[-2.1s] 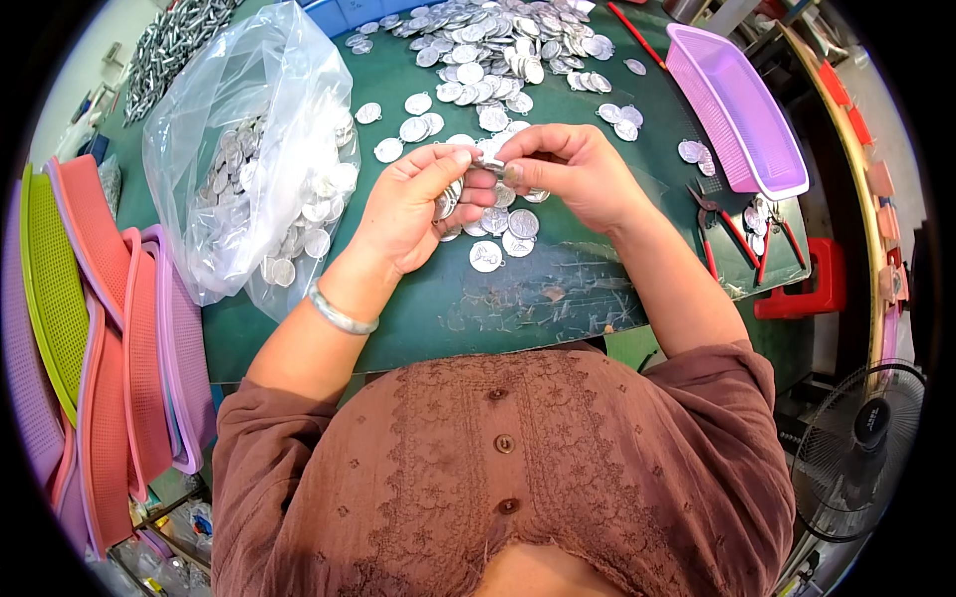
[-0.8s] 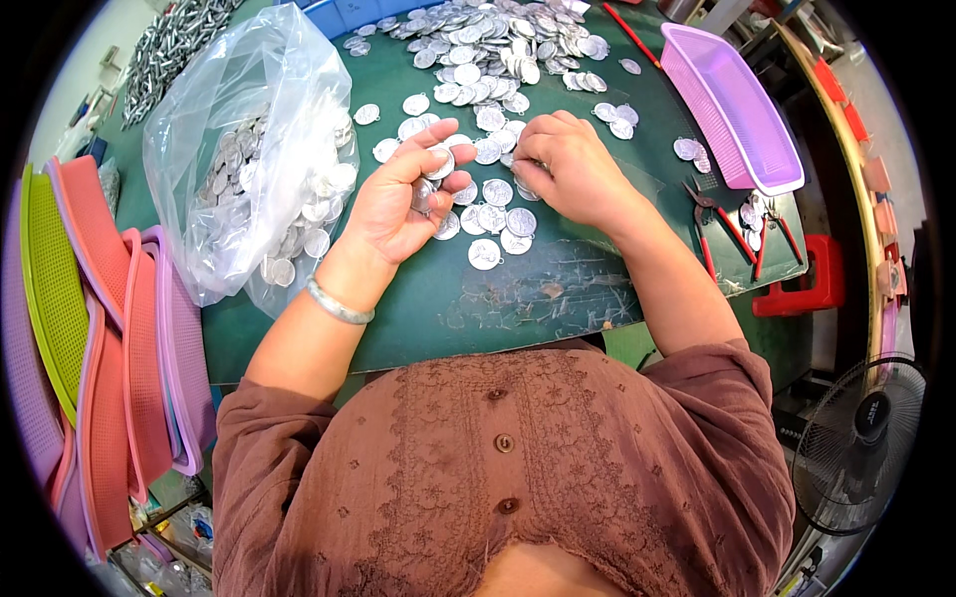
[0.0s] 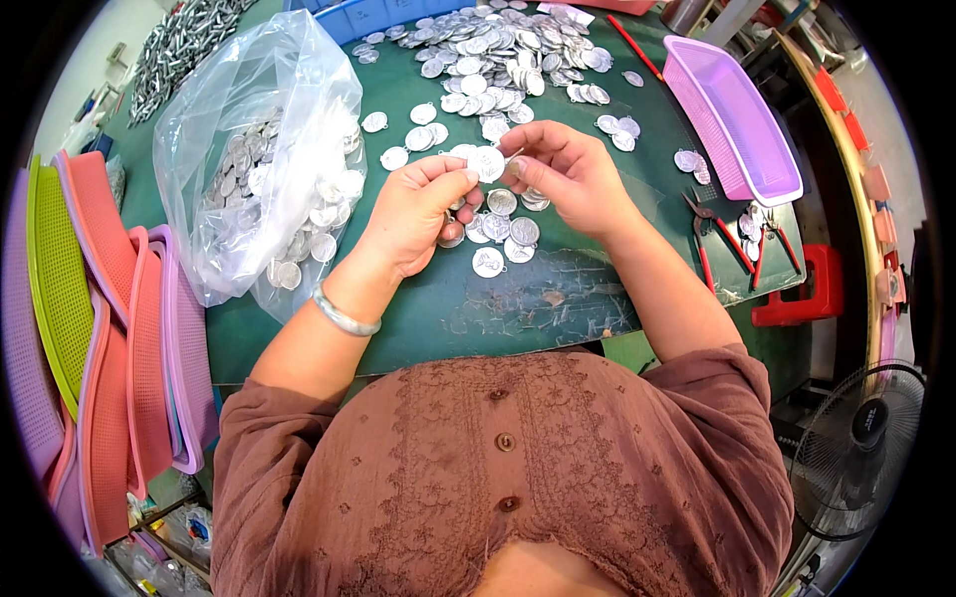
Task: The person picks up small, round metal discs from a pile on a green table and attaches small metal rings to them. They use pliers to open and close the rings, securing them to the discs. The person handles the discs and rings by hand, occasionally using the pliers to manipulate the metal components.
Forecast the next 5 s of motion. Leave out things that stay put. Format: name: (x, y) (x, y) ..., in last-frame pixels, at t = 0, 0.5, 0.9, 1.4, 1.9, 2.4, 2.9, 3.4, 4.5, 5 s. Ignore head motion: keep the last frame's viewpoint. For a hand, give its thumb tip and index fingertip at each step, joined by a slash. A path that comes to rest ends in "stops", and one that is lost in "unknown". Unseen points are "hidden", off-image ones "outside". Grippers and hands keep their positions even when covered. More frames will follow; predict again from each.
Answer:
handful of silver discs: (450, 218) (448, 223) (448, 223) (452, 211) (449, 207) (455, 213) (357, 103) hidden hidden hidden
round silver disc: hidden hidden hidden hidden hidden hidden (540, 181) (537, 180) (491, 187) (491, 193)
left hand: (471, 172)/(479, 178) (475, 175)/(483, 170) (473, 173)/(479, 167) (466, 169)/(479, 178) (460, 164)/(477, 176) (471, 177)/(478, 175) (340, 118)/(344, 104) (257, 112)/(249, 95) (483, 192)/(490, 188) (482, 196)/(488, 190)
right hand: (514, 167)/(506, 154) (517, 168)/(506, 160) (513, 174)/(506, 162) (523, 158)/(515, 155) (511, 178)/(507, 170) (529, 159)/(515, 134) (556, 138)/(548, 128) (547, 192)/(562, 175) (507, 195)/(501, 184) (509, 191)/(498, 187)

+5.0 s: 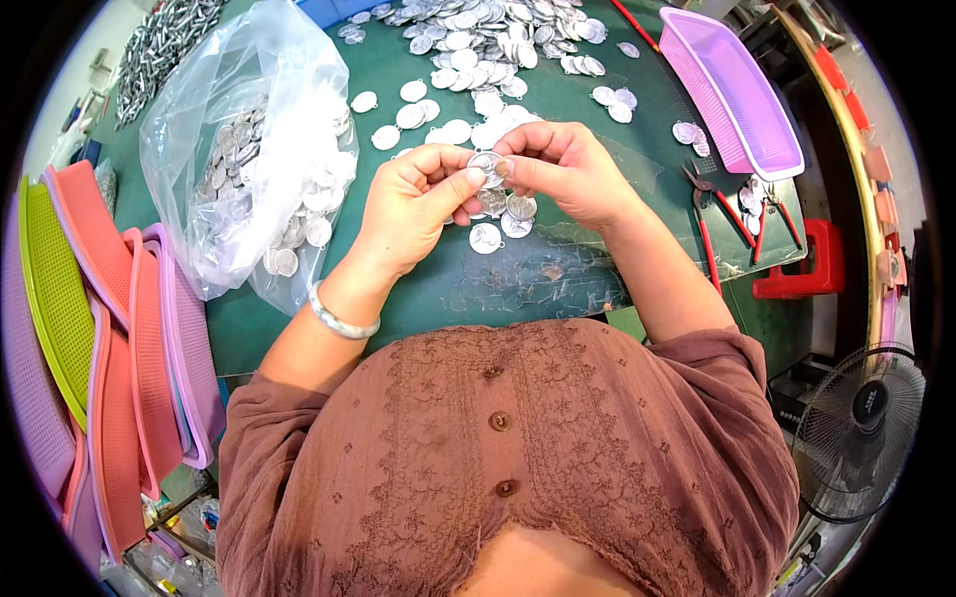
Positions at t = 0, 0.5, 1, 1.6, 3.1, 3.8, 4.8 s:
round silver disc: (485, 169) (481, 169) (479, 170) (479, 169) (469, 162) (435, 197) (445, 204)
round silver disc: hidden hidden hidden hidden hidden (533, 161) (485, 169)
left hand: (476, 172)/(482, 166) (457, 162)/(476, 165) (457, 164)/(473, 162) (457, 162)/(472, 161) (447, 160)/(462, 140) (446, 159)/(460, 169) (460, 165)/(469, 172)
right hand: (504, 166)/(492, 162) (505, 162)/(489, 164) (503, 163)/(489, 164) (501, 164)/(488, 165) (507, 163)/(491, 146) (542, 176)/(541, 151) (488, 194)/(492, 158)

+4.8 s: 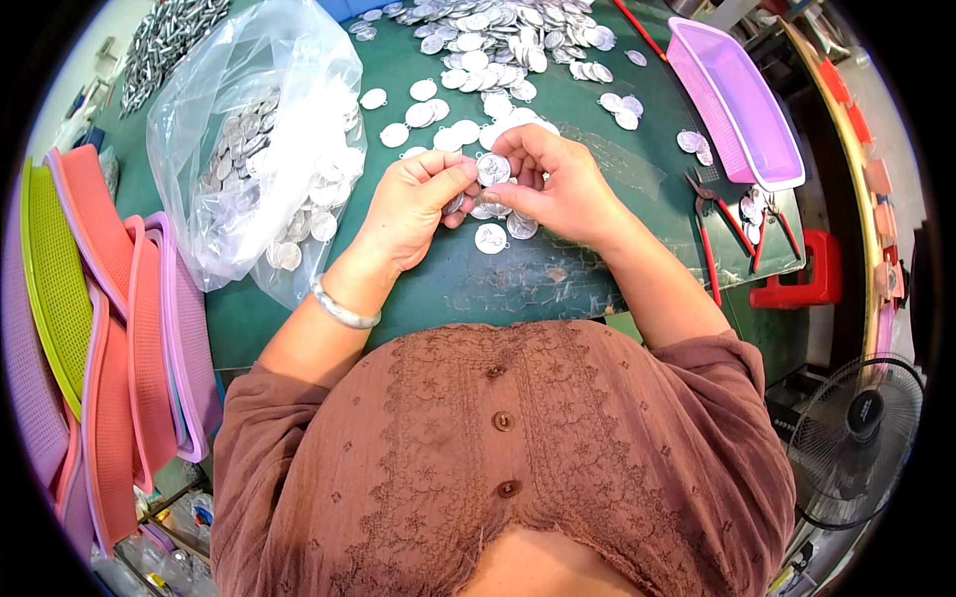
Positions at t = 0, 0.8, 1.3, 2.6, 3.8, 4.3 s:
round silver disc: (493, 170) (487, 165) (488, 165) (444, 194) (455, 203) hidden
round silver disc: hidden hidden hidden (541, 133) (500, 141) (488, 161)
right hand: (496, 195)/(500, 159) (508, 170)/(498, 167) (513, 165)/(503, 171) (549, 140)/(551, 117) (522, 144)/(503, 145) (511, 159)/(498, 157)

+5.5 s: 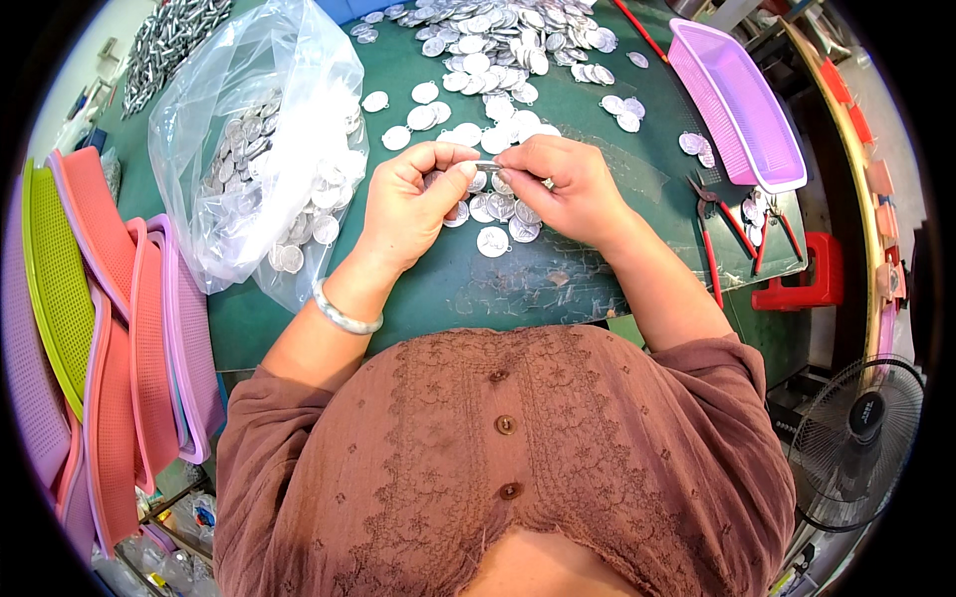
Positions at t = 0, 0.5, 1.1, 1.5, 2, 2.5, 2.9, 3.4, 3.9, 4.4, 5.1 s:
round silver disc: (487, 164) (487, 168) (646, 194) (644, 194) (641, 194) outside hidden hidden hidden hidden hidden
round silver disc: hidden hidden hidden hidden hidden hidden (456, 84) (456, 84) (451, 90) (443, 115) (440, 128)
right hand: (509, 178)/(506, 166) (508, 179)/(503, 171) (668, 195)/(671, 193) (600, 172)/(597, 153) (634, 209)/(637, 188) outside (483, 63)/(487, 50) (471, 97)/(469, 73) (461, 101)/(458, 78) (458, 122)/(442, 101) (467, 131)/(458, 126)

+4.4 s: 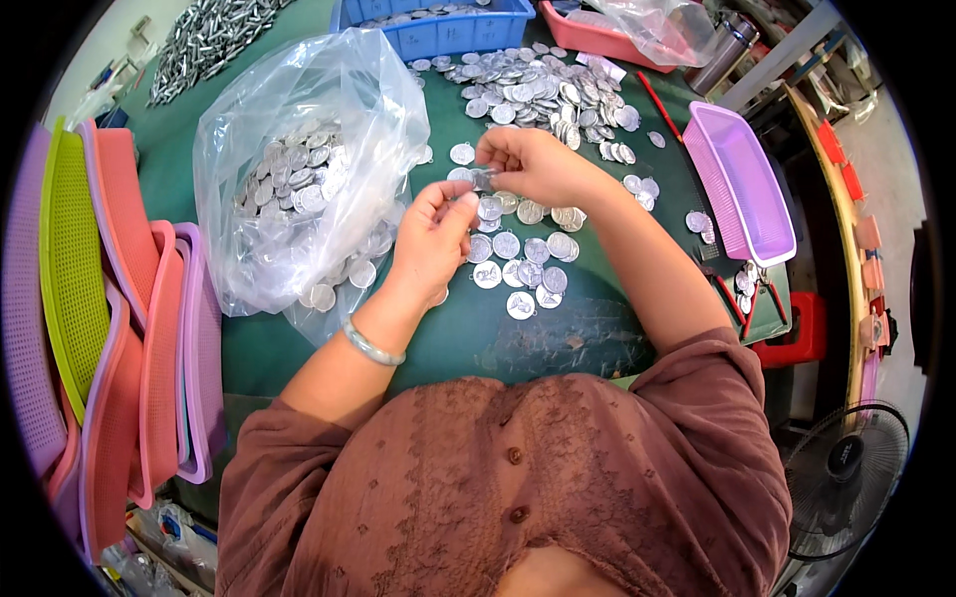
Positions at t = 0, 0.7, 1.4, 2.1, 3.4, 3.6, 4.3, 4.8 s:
round silver disc: (484, 179) (486, 194) (491, 203) (465, 212) hidden hidden hidden hidden
left hand: (474, 198)/(480, 200) (473, 203)/(479, 198) (471, 202)/(479, 198) (444, 184)/(483, 193) (471, 203)/(477, 198) stops
right hand: (497, 188)/(484, 165) (511, 201)/(502, 194) (510, 204)/(502, 203) (514, 196)/(502, 193) (507, 202)/(499, 194) (507, 203)/(500, 195) (504, 211)/(501, 203) (508, 198)/(504, 194)

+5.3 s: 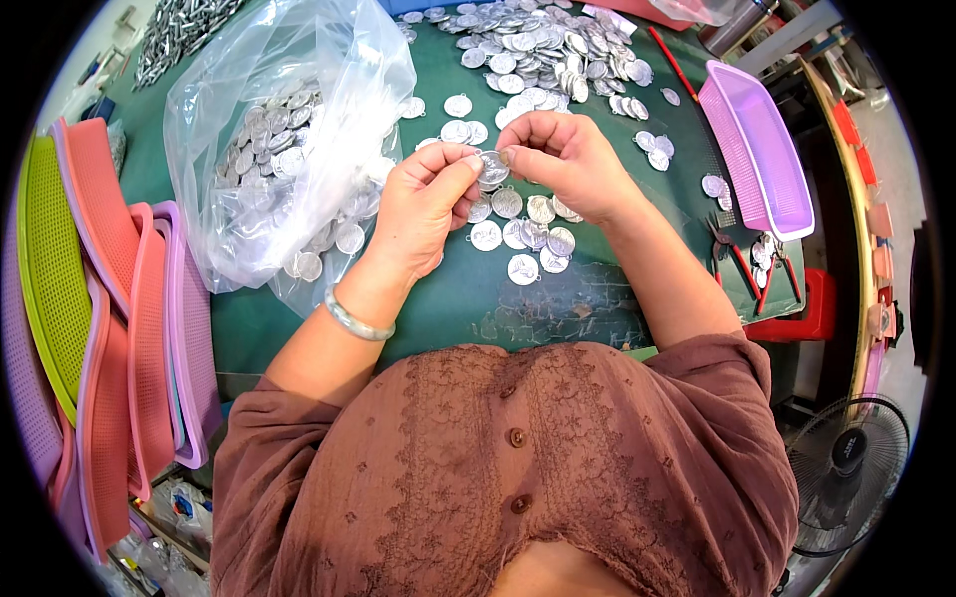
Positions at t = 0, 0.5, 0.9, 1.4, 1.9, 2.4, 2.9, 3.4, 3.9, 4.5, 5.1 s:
round silver disc: (491, 167) (491, 167) (492, 158) (492, 149) (492, 147) (489, 147) (487, 144) (487, 145) (487, 149) (492, 118) hidden
right hand: (509, 157)/(502, 155) (509, 153)/(501, 157) (512, 145)/(504, 152) (515, 139)/(509, 146) (515, 140)/(510, 146) (511, 145)/(506, 149) (509, 143)/(505, 148) (509, 147)/(503, 156) (508, 154)/(503, 159) (501, 110)/(503, 118) (473, 83)/(478, 73)

